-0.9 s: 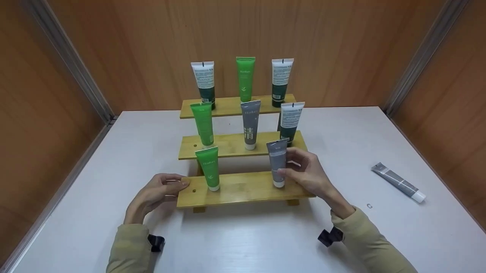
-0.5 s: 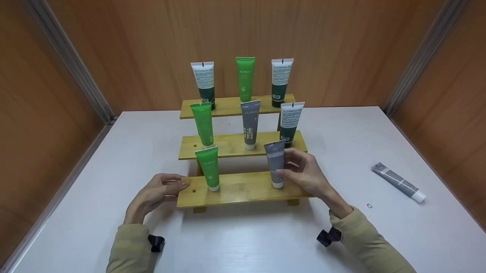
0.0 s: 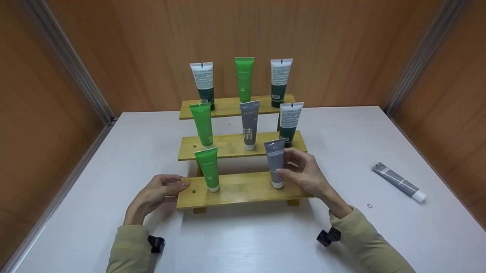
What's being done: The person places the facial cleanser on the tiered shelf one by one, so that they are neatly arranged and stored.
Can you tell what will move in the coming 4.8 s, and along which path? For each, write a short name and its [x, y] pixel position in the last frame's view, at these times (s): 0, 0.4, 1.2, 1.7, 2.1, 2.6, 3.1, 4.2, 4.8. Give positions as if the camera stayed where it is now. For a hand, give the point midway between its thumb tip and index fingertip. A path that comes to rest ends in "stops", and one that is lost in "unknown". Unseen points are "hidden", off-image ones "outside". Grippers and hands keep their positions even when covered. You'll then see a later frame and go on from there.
gray cleanser tube with white cap: [276, 163] [276, 162] [275, 161] [274, 161] [272, 161] [271, 161] [269, 161] [263, 162] [252, 164]
right hand: [273, 162] [273, 160] [273, 159] [272, 159] [270, 159] [269, 159] [266, 160] [261, 161] [250, 161]

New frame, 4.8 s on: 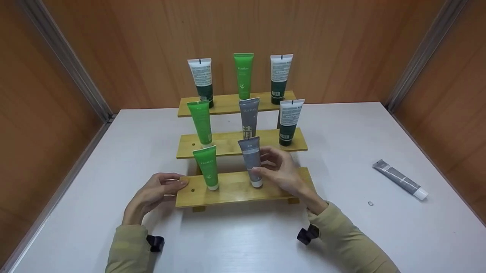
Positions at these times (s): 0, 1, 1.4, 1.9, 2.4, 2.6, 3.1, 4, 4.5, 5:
gray cleanser tube with white cap: [399, 179] [399, 179] [398, 178] [397, 178] [395, 184] [396, 185] [393, 185] [366, 172] [347, 166] hidden
right hand: [250, 160] [297, 162] [368, 167] [389, 174] [390, 176] [390, 180] [385, 180] [360, 167] [341, 160] unknown

